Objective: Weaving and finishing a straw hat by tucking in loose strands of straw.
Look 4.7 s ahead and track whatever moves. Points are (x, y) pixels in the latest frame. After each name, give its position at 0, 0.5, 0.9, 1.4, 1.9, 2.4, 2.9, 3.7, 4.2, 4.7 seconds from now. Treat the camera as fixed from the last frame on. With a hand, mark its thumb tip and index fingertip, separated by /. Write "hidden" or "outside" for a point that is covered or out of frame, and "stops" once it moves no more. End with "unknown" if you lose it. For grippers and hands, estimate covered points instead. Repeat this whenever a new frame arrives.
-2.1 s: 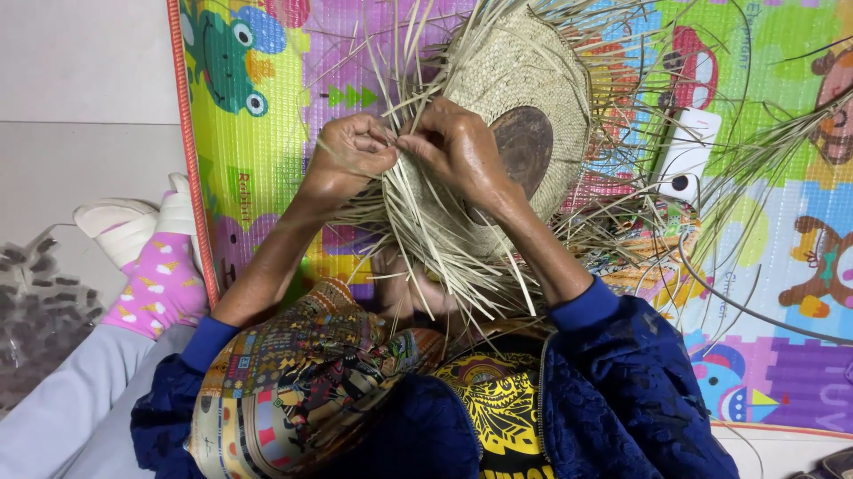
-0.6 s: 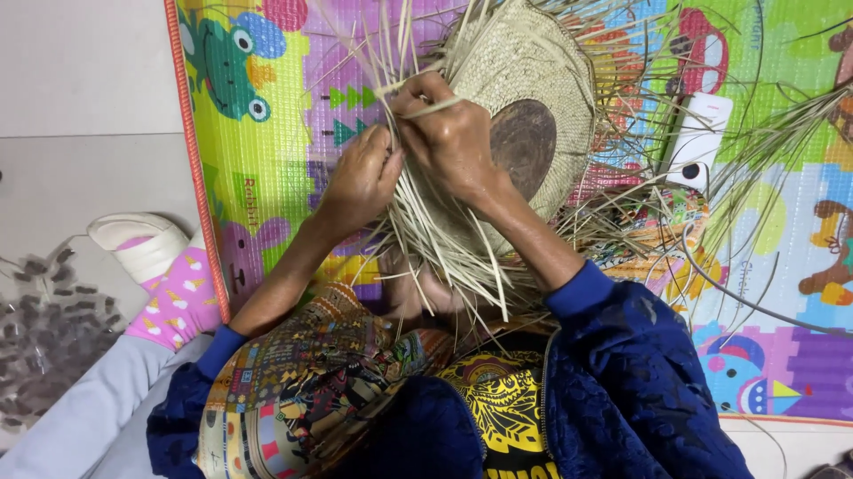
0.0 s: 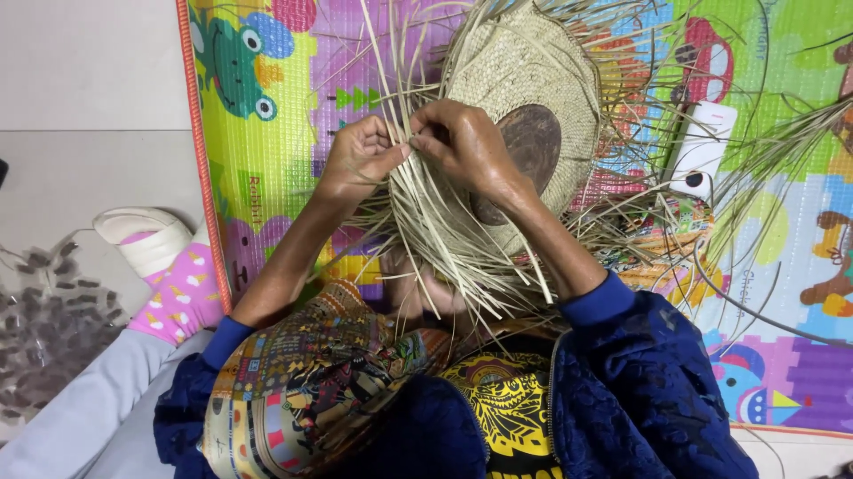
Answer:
right hand: (419, 144)/(419, 132) (418, 111)/(419, 109) (416, 140)/(418, 130) (416, 153)/(426, 157) (437, 156)/(436, 146) (413, 133)/(415, 138) (431, 154)/(427, 140) (426, 142)/(430, 132) (438, 134)/(434, 131) (417, 150)/(425, 136)

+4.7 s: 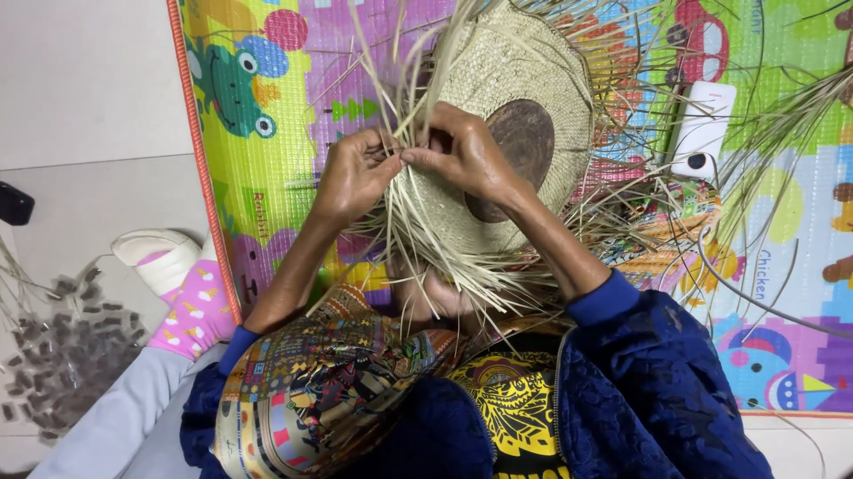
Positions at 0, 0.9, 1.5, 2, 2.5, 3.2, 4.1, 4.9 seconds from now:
left hand: (406, 158)/(404, 153) (410, 150)/(406, 155) (416, 154)/(404, 176) (415, 149)/(414, 143) (411, 153)/(405, 144) (420, 152)/(424, 138) (404, 146)/(399, 147) (420, 149)/(402, 137)
right hand: (406, 156)/(413, 141) (414, 140)/(429, 139) (415, 136)/(415, 138) (429, 142)/(428, 133) (433, 147)/(426, 135) (422, 123)/(428, 121) (404, 247)/(396, 237) (426, 167)/(426, 149)

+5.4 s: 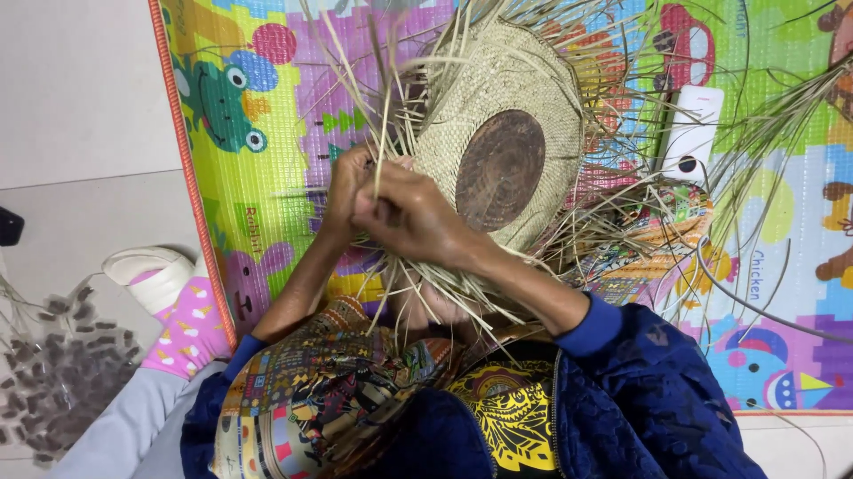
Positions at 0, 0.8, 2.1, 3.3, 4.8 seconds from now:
left hand: (404, 172)/(397, 174) (394, 173)/(389, 171) (374, 173)/(377, 181) (378, 173)/(384, 168) (375, 176)/(373, 165)
right hand: (360, 220)/(362, 212) (422, 161)/(419, 150) (329, 223)/(317, 218) (398, 163)/(393, 162) (376, 164)/(379, 158)

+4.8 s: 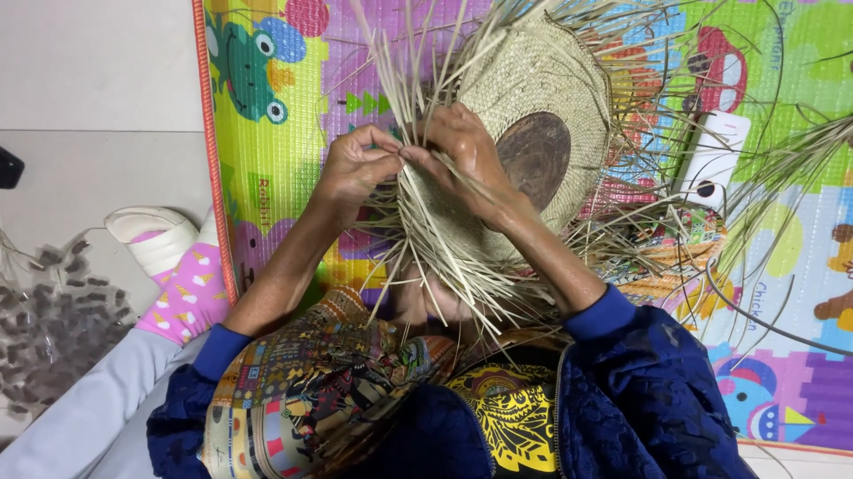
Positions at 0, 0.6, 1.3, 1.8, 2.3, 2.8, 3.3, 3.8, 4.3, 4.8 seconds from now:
left hand: (402, 162)/(401, 150) (409, 153)/(402, 134) (406, 156)/(406, 149) (414, 152)/(411, 144) (415, 158)/(409, 130) (417, 153)/(413, 152) (419, 154)/(413, 152) (415, 151)/(411, 168) (428, 154)/(425, 166) (423, 151)/(419, 165)
right hand: (406, 149)/(410, 144) (417, 171)/(416, 168) (419, 164)/(420, 158) (425, 173)/(421, 167) (419, 144)/(423, 143) (435, 153)/(441, 145) (428, 148)/(427, 138) (431, 154)/(428, 148) (429, 147)/(435, 142) (425, 167)/(429, 155)

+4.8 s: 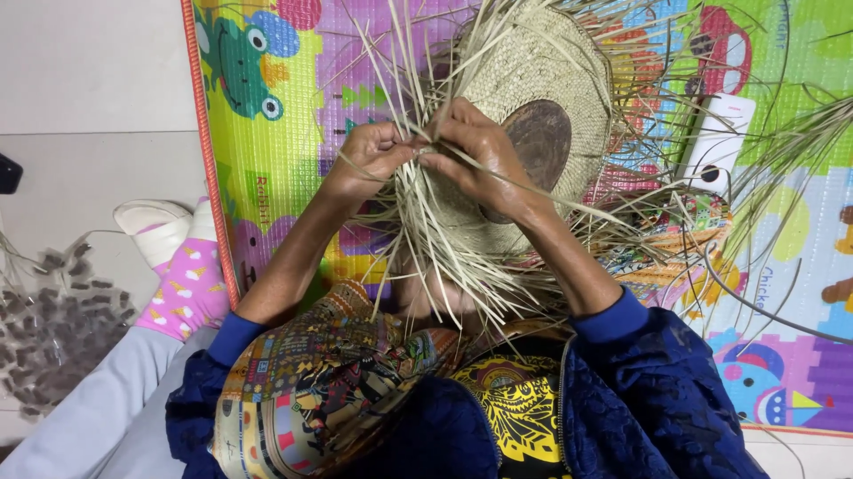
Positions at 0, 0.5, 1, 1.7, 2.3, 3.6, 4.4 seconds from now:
left hand: (419, 143)/(415, 157) (414, 144)/(411, 158) (418, 148)/(421, 158) (412, 140)/(411, 145) (422, 148)/(426, 156) (430, 147)/(428, 153) (432, 142)/(428, 143)
right hand: (421, 160)/(425, 147) (424, 147)/(425, 146) (420, 140)/(425, 139) (424, 165)/(428, 165) (422, 130)/(423, 125) (433, 109)/(433, 97) (442, 125)/(436, 128)

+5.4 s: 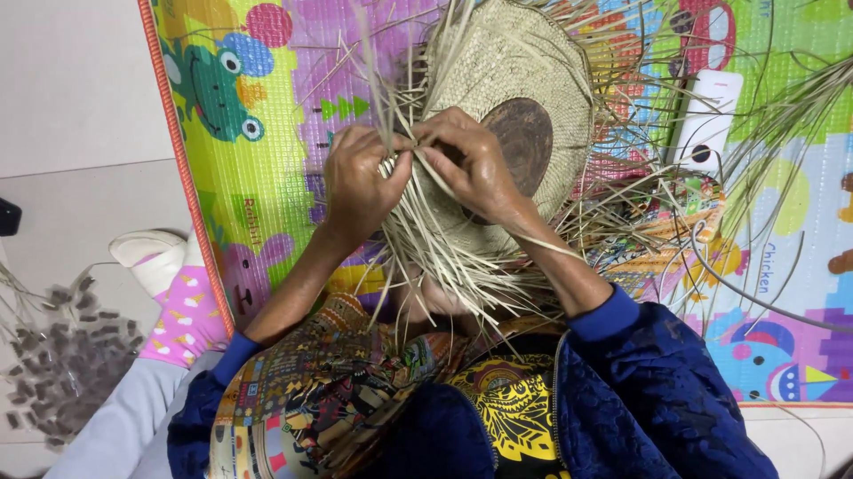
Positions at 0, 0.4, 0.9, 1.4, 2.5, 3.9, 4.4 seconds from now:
partly woven straw hat with loose strands: (494, 136) (494, 133) (494, 134) (495, 137) (500, 135) (496, 135) (513, 133)
left hand: (401, 149)/(405, 147) (384, 143)/(386, 140) (392, 148)/(386, 165) (396, 132)/(383, 135) (407, 136)/(384, 176) (424, 151)/(417, 143) (421, 157)/(412, 134)
right hand: (423, 152)/(414, 137) (419, 211)/(423, 210) (425, 216)/(425, 211) (385, 158)/(390, 147) (407, 267)/(395, 247) (430, 147)/(417, 134) (369, 186)/(370, 182)

